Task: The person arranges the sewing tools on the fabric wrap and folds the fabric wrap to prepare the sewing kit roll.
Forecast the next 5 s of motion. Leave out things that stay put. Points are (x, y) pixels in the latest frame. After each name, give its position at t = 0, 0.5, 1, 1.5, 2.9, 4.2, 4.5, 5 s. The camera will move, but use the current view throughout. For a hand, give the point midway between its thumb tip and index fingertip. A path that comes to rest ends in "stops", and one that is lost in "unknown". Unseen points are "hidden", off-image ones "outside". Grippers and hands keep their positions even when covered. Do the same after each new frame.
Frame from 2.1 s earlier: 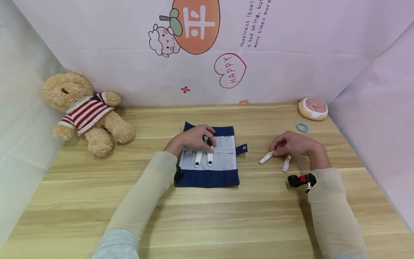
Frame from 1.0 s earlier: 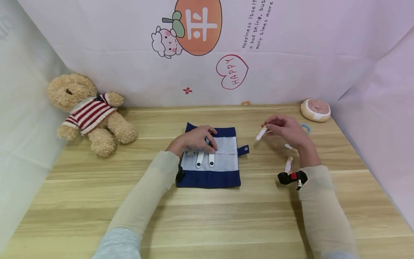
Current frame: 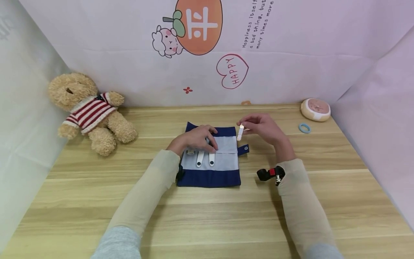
pale pink gold-tipped sewing tool: (241, 132) (227, 137) (222, 138) (220, 142) (219, 148) (218, 150) (218, 153) (218, 153)
right hand: (245, 123) (233, 128) (228, 129) (225, 133) (223, 142) (222, 145) (221, 147) (224, 142)

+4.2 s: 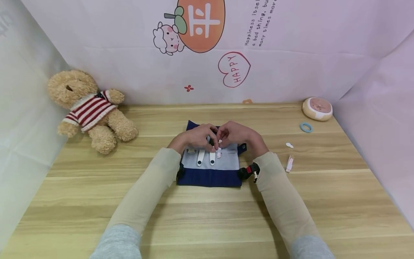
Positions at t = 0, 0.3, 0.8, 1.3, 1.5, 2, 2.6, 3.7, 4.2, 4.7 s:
small white needle threader: (289, 145) (289, 145) (289, 145) (289, 145) (289, 145) (289, 145) (289, 145) hidden (274, 132) (259, 130)
left hand: (219, 151) (220, 151) (220, 149) (228, 139) (230, 139) (230, 143) (229, 146) (226, 150) stops
right hand: (223, 144) (223, 146) (225, 141) (255, 125) (266, 126) (282, 129) (290, 140) (289, 138) (279, 129) (264, 127)

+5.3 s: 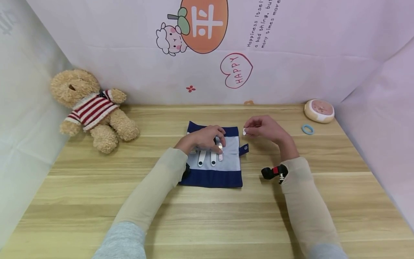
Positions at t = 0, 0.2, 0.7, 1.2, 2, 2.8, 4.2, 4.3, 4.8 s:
small white needle threader: (245, 132) (242, 132) (235, 136) (230, 139) (228, 141) (227, 143) stops
right hand: (249, 130) (246, 131) (239, 134) (234, 137) (231, 139) (231, 141) (232, 143) (232, 142) (245, 136)

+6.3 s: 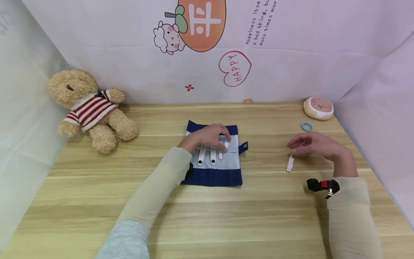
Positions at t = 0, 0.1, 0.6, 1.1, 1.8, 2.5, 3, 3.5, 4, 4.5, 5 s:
pale pink gold-tipped sewing tool: (290, 163) (290, 163) (290, 163) (284, 159) (273, 141) (258, 137) (248, 131) (236, 136) (233, 141) (232, 145) (232, 148)
right hand: (295, 148) (295, 150) (295, 155) (293, 153) (279, 134) (263, 128) (254, 123) (241, 127) (237, 133) (236, 139) (236, 141)

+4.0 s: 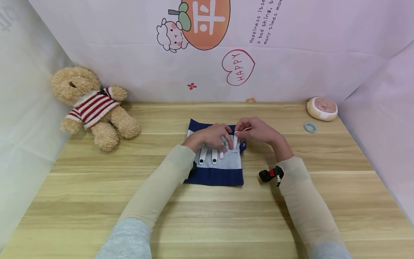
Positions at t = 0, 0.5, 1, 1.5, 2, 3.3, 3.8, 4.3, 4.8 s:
pale pink gold-tipped sewing tool: (235, 141) (234, 145) (234, 148) stops
left hand: (233, 150) (232, 151) (232, 151) (233, 150) (233, 146) (193, 120) (196, 120) (195, 120) (192, 123)
right hand: (240, 133) (238, 138) (238, 141) (237, 143) (241, 137) (252, 172) (247, 178) (246, 182) (248, 183)

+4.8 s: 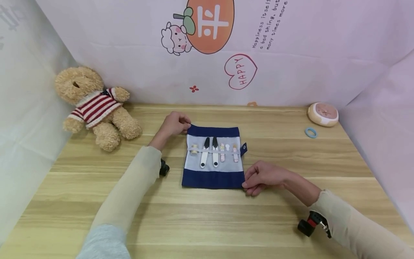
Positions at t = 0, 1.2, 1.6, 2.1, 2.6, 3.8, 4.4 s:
navy and light blue fabric wrap: (213, 156) (215, 151) (214, 150) (211, 147) stops
pale pink gold-tipped sewing tool: (223, 153) (220, 144) (218, 141) (215, 138) (211, 138) stops
small white needle threader: (228, 147) (220, 137) (216, 135) (209, 133) (204, 134) stops
pale pink gold-tipped sewing tool: (235, 153) (229, 138) (225, 133) (217, 129) (212, 129) stops
left hand: (194, 125) (181, 140) (179, 145) (176, 153) (177, 162) (192, 167) (190, 168)
right hand: (248, 187) (258, 153) (258, 144) (251, 132) (245, 126) (237, 167) (236, 172)

